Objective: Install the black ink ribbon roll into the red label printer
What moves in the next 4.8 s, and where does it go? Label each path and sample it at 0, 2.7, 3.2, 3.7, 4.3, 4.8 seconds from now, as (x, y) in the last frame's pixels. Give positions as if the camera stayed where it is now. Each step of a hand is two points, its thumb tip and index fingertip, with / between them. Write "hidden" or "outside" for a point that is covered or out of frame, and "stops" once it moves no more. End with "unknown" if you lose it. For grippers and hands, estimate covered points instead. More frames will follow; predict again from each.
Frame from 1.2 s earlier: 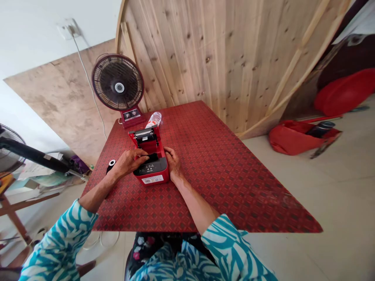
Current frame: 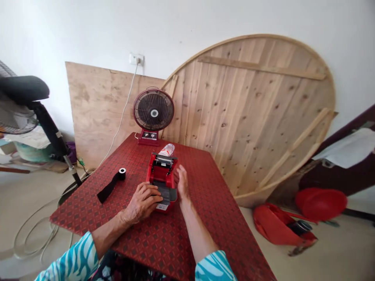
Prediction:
left hand: (157, 201)/(162, 200) (147, 185)/(150, 171) (147, 184)/(150, 170) (150, 179)/(151, 168) (161, 172)/(164, 173) (158, 178)/(162, 181)
right hand: (179, 170)/(178, 165) (176, 183)/(175, 179) (176, 183)/(174, 179) (175, 184)/(172, 178) stops

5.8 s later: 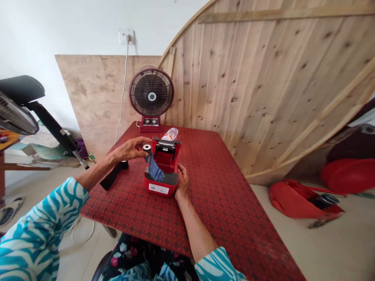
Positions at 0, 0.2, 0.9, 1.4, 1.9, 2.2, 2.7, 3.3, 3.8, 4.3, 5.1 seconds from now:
black ink ribbon roll: (147, 151) (138, 149) (141, 151) stops
black ink ribbon roll: (124, 164) (124, 164) (124, 164) (123, 163) (118, 163) (119, 169) (148, 164) (158, 162) (161, 160) (163, 163) (168, 171)
left hand: (148, 155)/(151, 146) (140, 151)/(139, 146) (141, 149)/(141, 143) (124, 167)/(128, 159) (123, 166)/(124, 165) (127, 173)/(129, 165) (149, 165)/(148, 157) (156, 164)/(159, 160) (155, 163)/(159, 161) (159, 165)/(162, 161) (158, 185)/(159, 185)

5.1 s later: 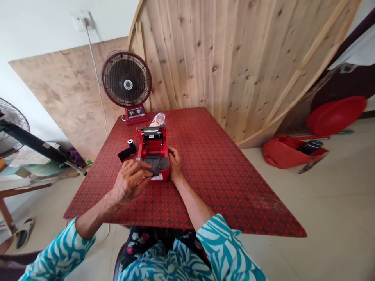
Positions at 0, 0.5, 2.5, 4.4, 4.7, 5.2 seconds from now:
black ink ribbon roll: (153, 159) (152, 159) hidden (152, 151) stops
left hand: (150, 175)/(151, 175) (148, 180)/(152, 180) (140, 163)/(142, 148) (139, 155)/(140, 148) (149, 151)/(153, 150) (153, 155)/(158, 151)

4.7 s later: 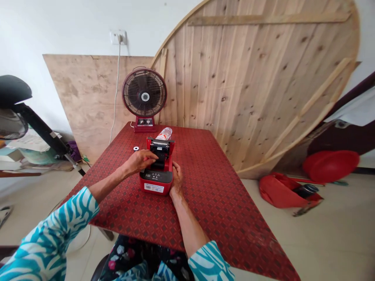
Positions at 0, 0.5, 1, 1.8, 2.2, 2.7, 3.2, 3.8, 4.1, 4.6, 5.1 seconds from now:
black ink ribbon roll: (136, 150) (136, 150) (136, 150) (136, 150) (136, 150) (137, 152) (133, 150) (157, 156) (151, 155) (145, 157) (160, 163)
black ink ribbon roll: (158, 162) (158, 163) (160, 163) (127, 136) (135, 142) stops
left hand: (154, 160)/(158, 160) (156, 165)/(161, 162) (155, 165)/(163, 162) (131, 139)/(128, 134) (137, 145)/(133, 140) (138, 154)/(138, 149) (134, 151)/(134, 150) (158, 161)/(156, 155) (150, 150)/(157, 151) (148, 152)/(158, 153) (158, 166)/(163, 161)

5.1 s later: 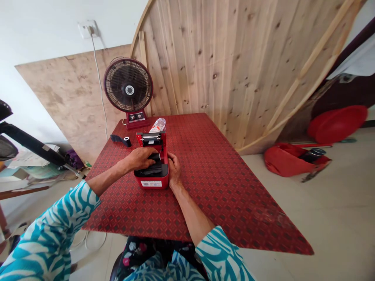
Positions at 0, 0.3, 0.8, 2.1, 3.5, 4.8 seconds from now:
left hand: (153, 162)/(158, 156) (151, 162)/(156, 155) (152, 163)/(157, 163) (151, 170)/(152, 171) (140, 177)/(144, 170) (140, 170)/(142, 149)

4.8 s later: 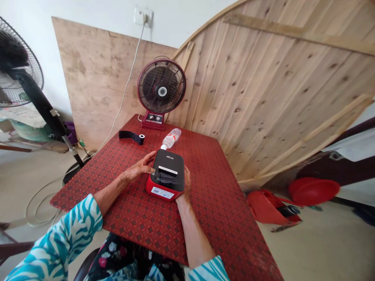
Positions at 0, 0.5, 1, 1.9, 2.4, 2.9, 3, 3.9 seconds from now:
black ink ribbon roll: hidden (167, 169) (167, 169) (162, 165) (166, 163) (131, 155) (126, 155) (127, 158)
left hand: (153, 172)/(159, 152) (152, 172)/(157, 152) (151, 169)/(158, 156) (164, 169)/(166, 170) (167, 169)/(171, 163) (138, 158)/(134, 151) (133, 158)/(129, 151) (142, 140)/(137, 139)

